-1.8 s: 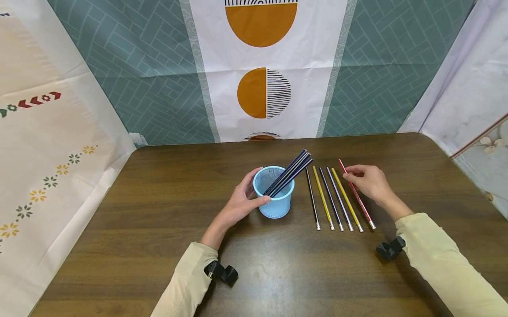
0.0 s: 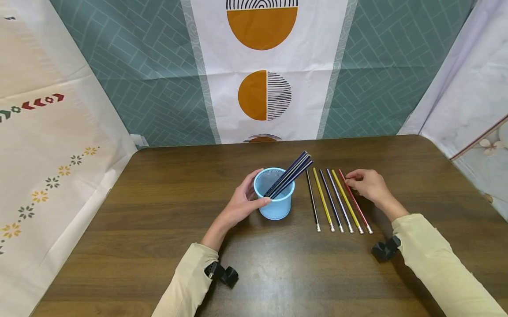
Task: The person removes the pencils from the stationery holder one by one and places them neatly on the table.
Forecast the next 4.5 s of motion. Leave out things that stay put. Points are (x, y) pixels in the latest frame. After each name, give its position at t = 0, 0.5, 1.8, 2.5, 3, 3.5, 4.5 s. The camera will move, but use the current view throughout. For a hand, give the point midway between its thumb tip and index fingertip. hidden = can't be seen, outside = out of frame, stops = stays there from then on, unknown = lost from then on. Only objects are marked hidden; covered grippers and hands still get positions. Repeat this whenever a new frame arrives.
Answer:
dark blue striped pencil: hidden hidden hidden (292, 180) (291, 180) (290, 179) (300, 169)
right hand: (345, 181) (336, 175) (303, 178) (293, 178) (293, 178) (293, 178) (305, 160)

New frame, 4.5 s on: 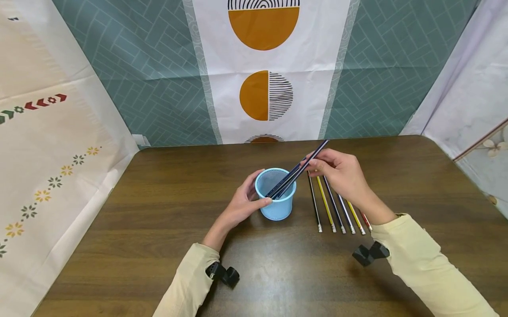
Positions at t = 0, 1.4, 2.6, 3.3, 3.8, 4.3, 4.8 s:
dark blue striped pencil: (302, 170) (333, 164) (347, 180) (358, 188) (361, 194) (366, 200) (365, 202)
right hand: (307, 160) (329, 148) (338, 158) (346, 167) (350, 174) (352, 180) (351, 182)

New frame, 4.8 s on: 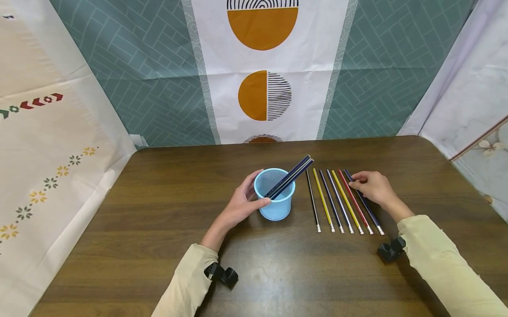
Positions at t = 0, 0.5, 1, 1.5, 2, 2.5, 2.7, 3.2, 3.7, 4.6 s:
dark blue striped pencil: hidden hidden hidden hidden hidden hidden hidden (293, 180) (295, 179) (306, 166)
right hand: (349, 182) (350, 181) (346, 175) (327, 175) (312, 177) (300, 179) (297, 179) (294, 177) (296, 175) (307, 158)

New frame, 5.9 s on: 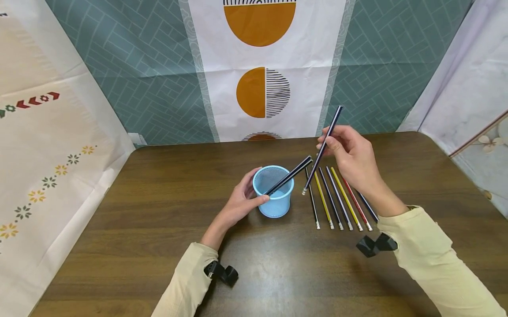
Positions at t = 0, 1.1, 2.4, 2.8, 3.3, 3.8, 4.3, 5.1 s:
dark blue striped pencil: (323, 151) (337, 160) (356, 176) (364, 181) (368, 188) (370, 194) (369, 197) (366, 197)
right hand: (322, 137) (332, 144) (345, 159) (352, 164) (356, 170) (355, 176) (356, 178) (354, 172)

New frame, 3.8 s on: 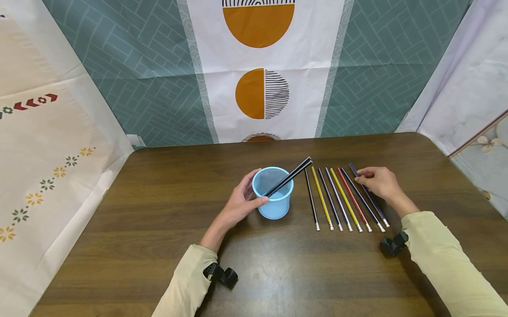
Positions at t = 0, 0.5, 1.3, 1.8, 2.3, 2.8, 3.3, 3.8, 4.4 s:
right hand: (355, 177) (355, 179) (354, 173) (340, 169) (317, 174) (298, 179) (292, 178) (292, 176) (296, 171)

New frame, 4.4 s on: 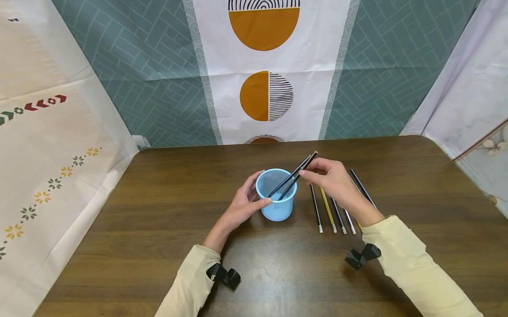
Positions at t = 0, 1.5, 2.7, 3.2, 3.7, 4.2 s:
black striped pencil: (297, 177) (318, 153) (350, 163) (358, 167) (365, 174) (373, 182)
right hand: (300, 173) (321, 146) (343, 146) (349, 149) (354, 156) (361, 164)

